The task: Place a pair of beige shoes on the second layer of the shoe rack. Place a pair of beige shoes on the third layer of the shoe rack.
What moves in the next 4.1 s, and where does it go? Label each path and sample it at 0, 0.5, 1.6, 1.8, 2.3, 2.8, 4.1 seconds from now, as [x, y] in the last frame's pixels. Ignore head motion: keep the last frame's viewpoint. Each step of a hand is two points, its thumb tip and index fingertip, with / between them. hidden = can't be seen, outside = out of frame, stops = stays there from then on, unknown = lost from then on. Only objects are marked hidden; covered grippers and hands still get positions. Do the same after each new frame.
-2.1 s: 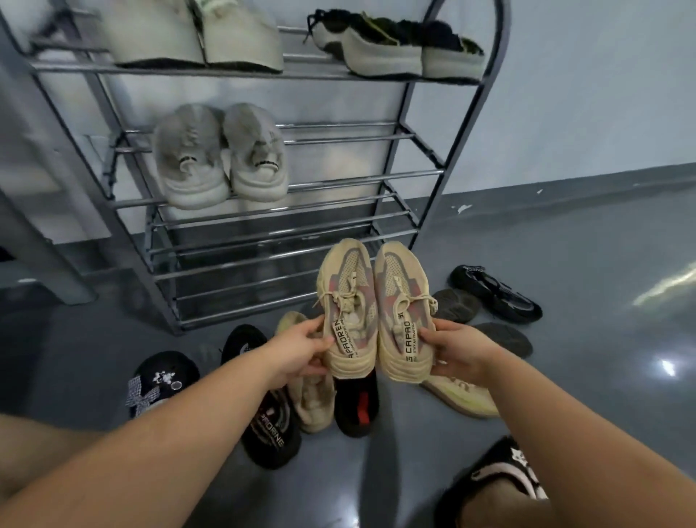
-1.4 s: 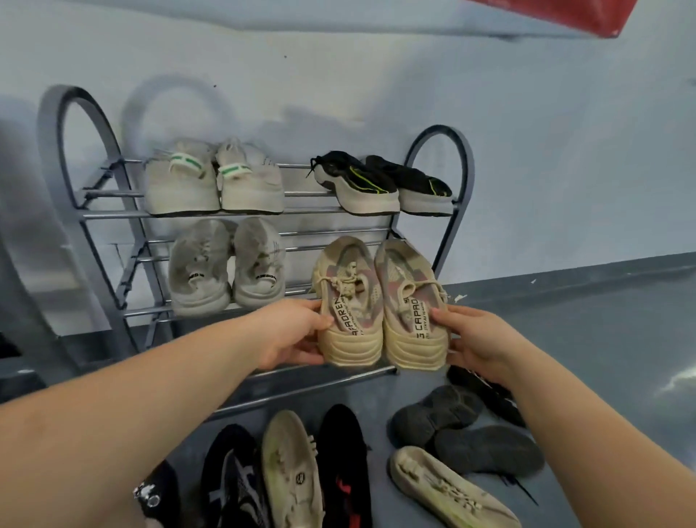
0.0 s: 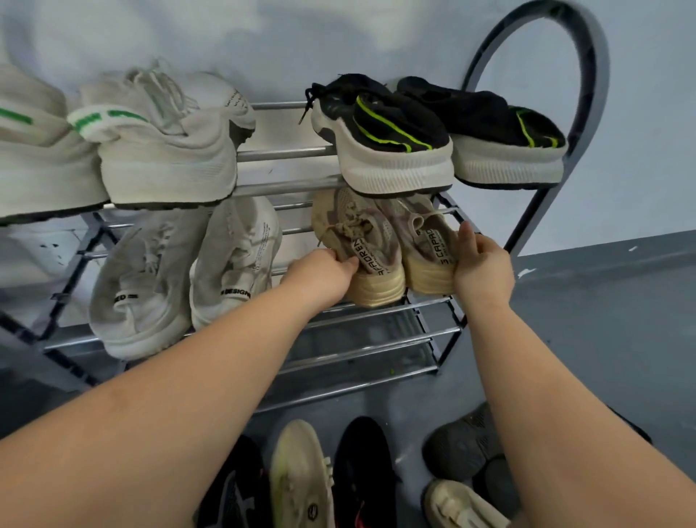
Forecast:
beige sneaker with yellow stripe: [462, 507] [462, 507] [462, 507] [462, 507] outside outside outside
left hand: [356, 253]/[341, 263] [384, 342]/[354, 262] outside/[427, 464] outside/[423, 483] [454, 514]/[431, 486] [424, 480]/[420, 494] outside
right hand: [468, 219]/[453, 254] [404, 339]/[438, 276] outside/[527, 478] outside/[519, 511] [507, 527]/outside [483, 501]/[498, 522] outside

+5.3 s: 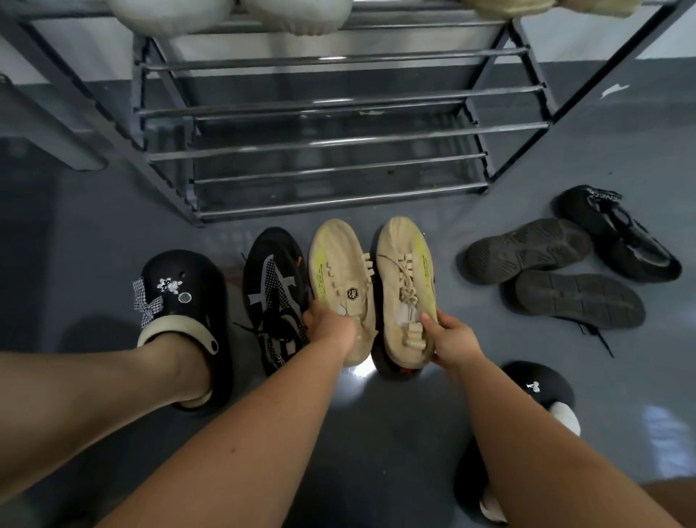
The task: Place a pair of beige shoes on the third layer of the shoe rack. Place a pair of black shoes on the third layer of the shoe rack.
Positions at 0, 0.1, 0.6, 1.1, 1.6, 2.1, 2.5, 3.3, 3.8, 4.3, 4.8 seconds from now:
beige sneaker with yellow stripe: [406, 291] [406, 292] [409, 293] [409, 281] [428, 225] [337, 191] [290, 127] [282, 112] [287, 100] stops
beige sneaker with yellow stripe and round logo: [341, 285] [342, 287] [349, 287] [343, 277] [317, 217] [241, 203] [214, 134] [222, 117] [209, 104] stops
left hand: [343, 315]/[315, 301] [348, 321]/[314, 314] [348, 316]/[333, 301] [316, 311]/[331, 303] [265, 267]/[296, 261] [202, 250]/[226, 242] [162, 149]/[188, 139] [184, 108]/[186, 99] [302, 243]/[293, 175] [394, 322]/[396, 252] [485, 291]/[484, 234]
right hand: [418, 313]/[417, 310] [419, 314]/[418, 310] [412, 328]/[424, 314] [421, 325]/[417, 303] [444, 284]/[446, 255] [350, 232]/[354, 232] [305, 149]/[309, 146] [284, 98]/[289, 112] [336, 243]/[361, 169] [447, 334]/[471, 265] [538, 290]/[562, 245]

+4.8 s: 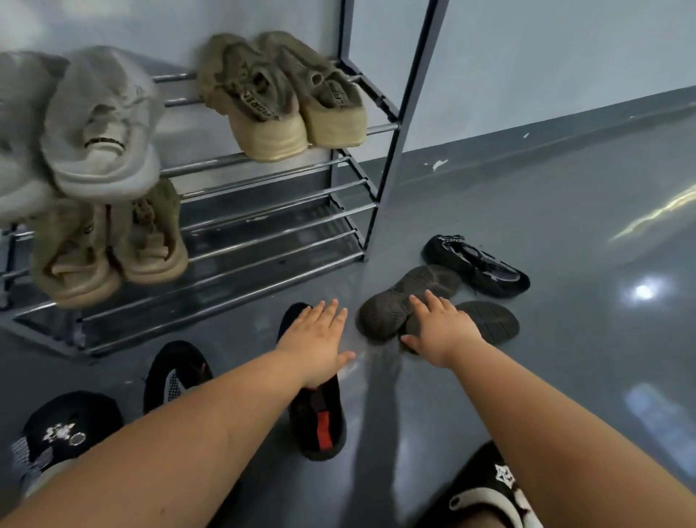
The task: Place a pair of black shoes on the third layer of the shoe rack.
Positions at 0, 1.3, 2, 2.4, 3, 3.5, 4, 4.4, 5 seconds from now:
black sneaker with red heel tab: [402, 302] [396, 303] [290, 311] [260, 329] [291, 369] [247, 368] [282, 381] [333, 370] [362, 357]
left hand: [356, 346]/[345, 298] [374, 314]/[360, 297] [276, 342]/[269, 299] [229, 370]/[214, 327] [248, 360]/[239, 330] [221, 394]/[240, 396] [260, 416]/[272, 406] [319, 394]/[323, 390] [356, 384]/[349, 389]
right hand: [401, 332]/[411, 290] [381, 306]/[390, 276] [297, 334]/[326, 283] [268, 331]/[324, 309] [276, 344]/[270, 358] [248, 393]/[244, 393] [302, 405]/[294, 410] [353, 390]/[346, 392] [384, 371]/[380, 367]

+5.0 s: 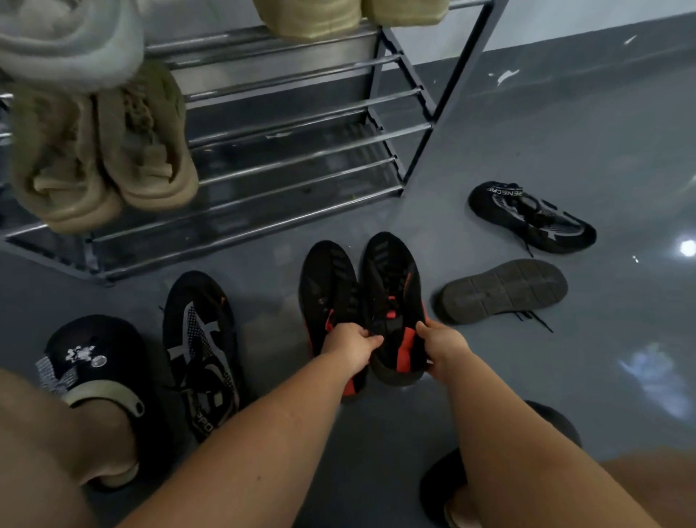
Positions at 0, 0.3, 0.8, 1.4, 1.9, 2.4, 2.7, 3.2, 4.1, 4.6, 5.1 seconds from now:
black sneaker with red heel tab: [393, 307] [391, 304] [390, 321] [394, 334] [393, 318] [391, 319] [390, 306] [434, 247] [397, 139] [393, 111] [393, 116]
black sneaker with red heel tab: [332, 310] [332, 310] [332, 310] [332, 310] [334, 319] [330, 314] [322, 299] [344, 254] [310, 156] [324, 127] [325, 131]
left hand: [384, 336]/[375, 339] [384, 345]/[371, 346] [362, 343]/[346, 320] [352, 344]/[345, 297] [344, 368]/[327, 364] [326, 364]/[321, 348] [311, 355]/[304, 330] [336, 307]/[335, 290] [315, 207]/[309, 197] [323, 130]/[298, 129] [321, 130]/[295, 135]
right hand: [416, 325]/[410, 319] [412, 326]/[406, 331] [412, 329]/[427, 313] [420, 338]/[442, 289] [401, 357]/[436, 341] [399, 366]/[407, 349] [396, 358]/[402, 339] [461, 306]/[451, 285] [430, 185]/[429, 172] [413, 106]/[420, 108] [400, 102]/[410, 113]

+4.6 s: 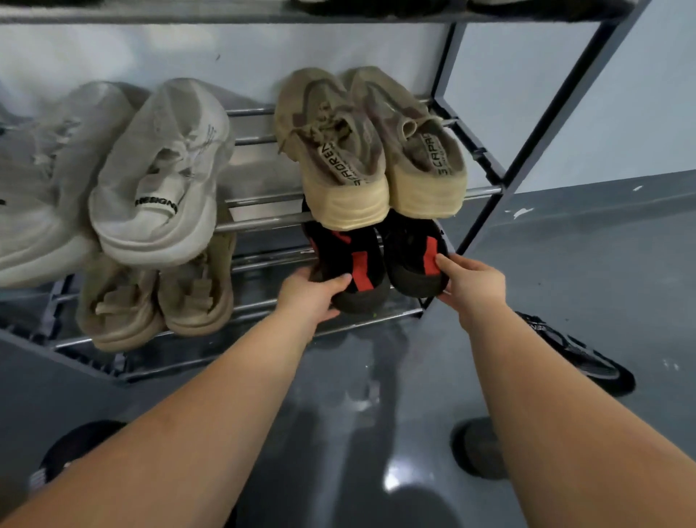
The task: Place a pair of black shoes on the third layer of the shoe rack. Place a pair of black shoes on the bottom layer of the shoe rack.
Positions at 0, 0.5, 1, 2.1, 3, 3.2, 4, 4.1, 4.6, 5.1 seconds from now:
black sneaker with red heel tab: [351, 265] [352, 268] [346, 247] stops
black sneaker with orange toe marks: [481, 447] [481, 447] [481, 447] [481, 447] [481, 447] [481, 447] [498, 437] [500, 443] [495, 471] [408, 403]
left hand: [350, 273]/[328, 265] [348, 272]/[325, 268] [292, 373]/[271, 295] outside [593, 425]/[583, 359] [555, 429]/[546, 373] [494, 443]/[474, 409] [494, 448]/[476, 417] [483, 470]/[478, 435] [319, 445]/[325, 383]
right hand: [432, 258]/[439, 256] [421, 255]/[430, 258] [336, 377]/[374, 287] outside outside [646, 438]/[650, 362] [529, 444]/[530, 393] [530, 452]/[531, 397] [542, 474]/[549, 442] [417, 421]/[422, 365]

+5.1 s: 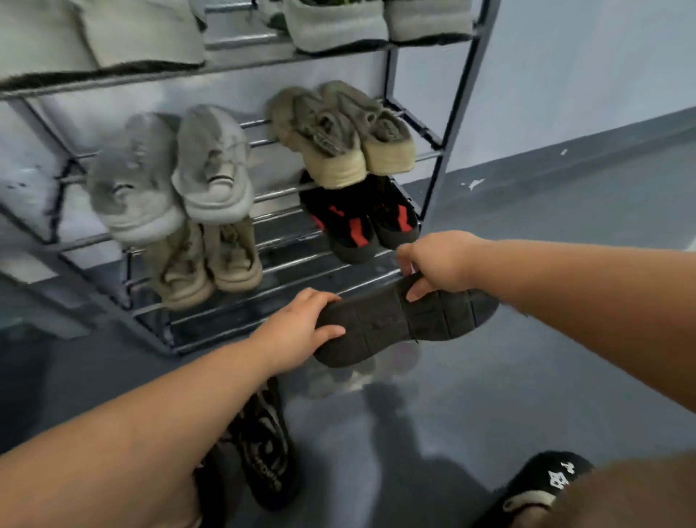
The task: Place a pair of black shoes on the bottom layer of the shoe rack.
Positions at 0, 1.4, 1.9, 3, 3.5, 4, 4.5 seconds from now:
black sneaker with orange toe marks: [402, 318] [346, 423] [319, 413] [315, 406] [346, 398] [345, 385] [345, 385]
black sneaker with gray mesh pattern: [264, 441] [264, 441] [264, 441] [264, 441] [258, 421] [257, 422] [296, 408]
left hand: [345, 326]/[342, 295] [330, 460]/[327, 403] [286, 421]/[303, 430] [296, 436]/[303, 422] [250, 427]/[241, 418] [250, 456]/[255, 455] [284, 434]/[278, 422]
right hand: [405, 297]/[404, 268] [342, 408]/[342, 408] [334, 402]/[322, 403] [330, 410]/[326, 399] [359, 410]/[364, 398] [259, 456]/[275, 438] [303, 437]/[303, 415]

